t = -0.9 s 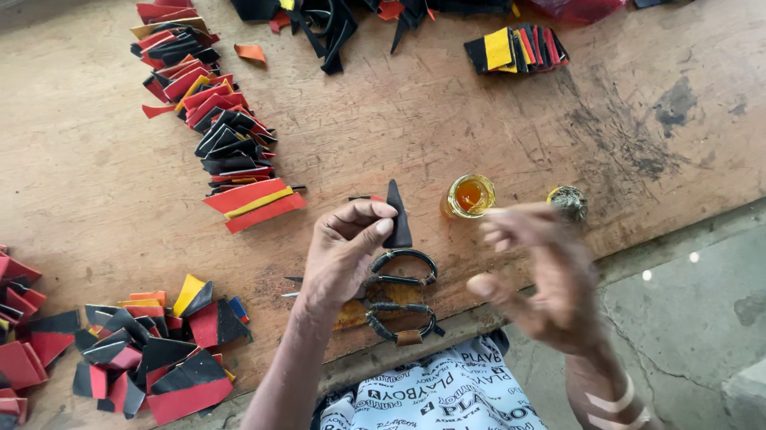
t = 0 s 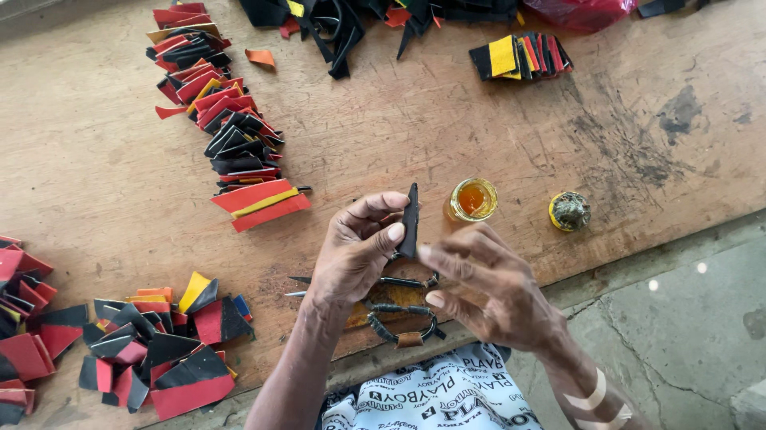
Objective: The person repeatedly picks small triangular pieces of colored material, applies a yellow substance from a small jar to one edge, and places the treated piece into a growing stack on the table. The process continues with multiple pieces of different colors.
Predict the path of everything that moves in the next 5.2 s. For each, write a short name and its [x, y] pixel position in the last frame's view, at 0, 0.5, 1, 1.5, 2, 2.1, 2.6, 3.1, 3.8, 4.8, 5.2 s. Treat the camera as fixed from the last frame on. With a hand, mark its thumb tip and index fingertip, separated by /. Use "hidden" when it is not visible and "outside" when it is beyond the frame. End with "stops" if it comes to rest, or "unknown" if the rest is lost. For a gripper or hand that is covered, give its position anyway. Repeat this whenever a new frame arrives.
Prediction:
black triangular piece: [409, 222] [404, 217] [423, 230] [487, 78] [501, 44] [500, 45] [497, 60] stops
red and black piece: [391, 207] [391, 207] [391, 207] [391, 207] [391, 207] [391, 207] [391, 207] [373, 219] [413, 246] [426, 258] [417, 144]
left hand: [399, 227]/[403, 201] [395, 222]/[397, 196] [411, 242]/[417, 207] [472, 86]/[481, 69] [494, 65]/[502, 46] [489, 69]/[503, 50] [396, 185]/[393, 154] [379, 224]/[361, 206] [401, 245]/[409, 219] [413, 252]/[419, 221] [416, 169]/[415, 156]
right hand: [431, 298]/[426, 240] [421, 303]/[410, 260] [471, 224]/[499, 167] [486, 241]/[507, 202] [487, 237]/[511, 194] [488, 235]/[512, 193] [496, 255]/[502, 207] [474, 245]/[478, 209] [431, 319]/[438, 225] [438, 274]/[442, 225] [509, 244]/[549, 199]

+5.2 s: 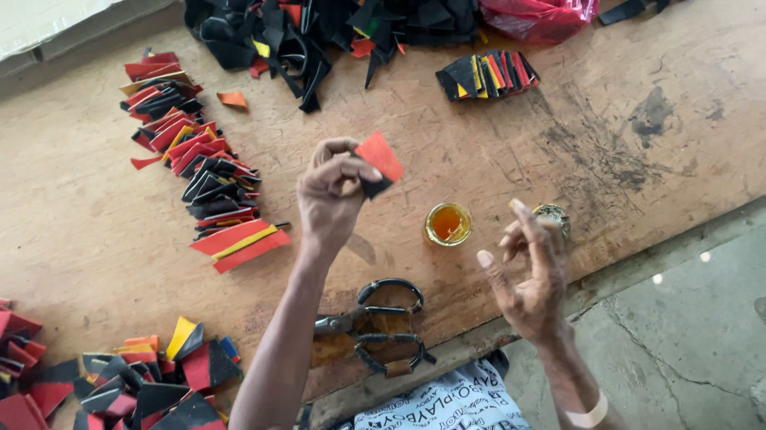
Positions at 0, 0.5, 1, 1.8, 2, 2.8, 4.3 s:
red and black piece: [377, 164] [451, 71] [454, 70] [438, 84] stops
red piece with yellow stripe: [243, 244] [243, 244] [243, 244] [243, 244] [248, 245] [262, 254] [321, 231]
left hand: [386, 185]/[381, 173] [445, 85]/[445, 72] [448, 81]/[455, 62] [273, 249]/[259, 226] [254, 263]/[230, 230] [243, 264]/[253, 242] [335, 249]/[318, 241]
right hand: [482, 249]/[514, 203] [475, 240]/[495, 197] [476, 242]/[495, 199] [426, 295]/[421, 266] [427, 290]/[423, 261] [422, 287]/[419, 258] [464, 266]/[453, 222]

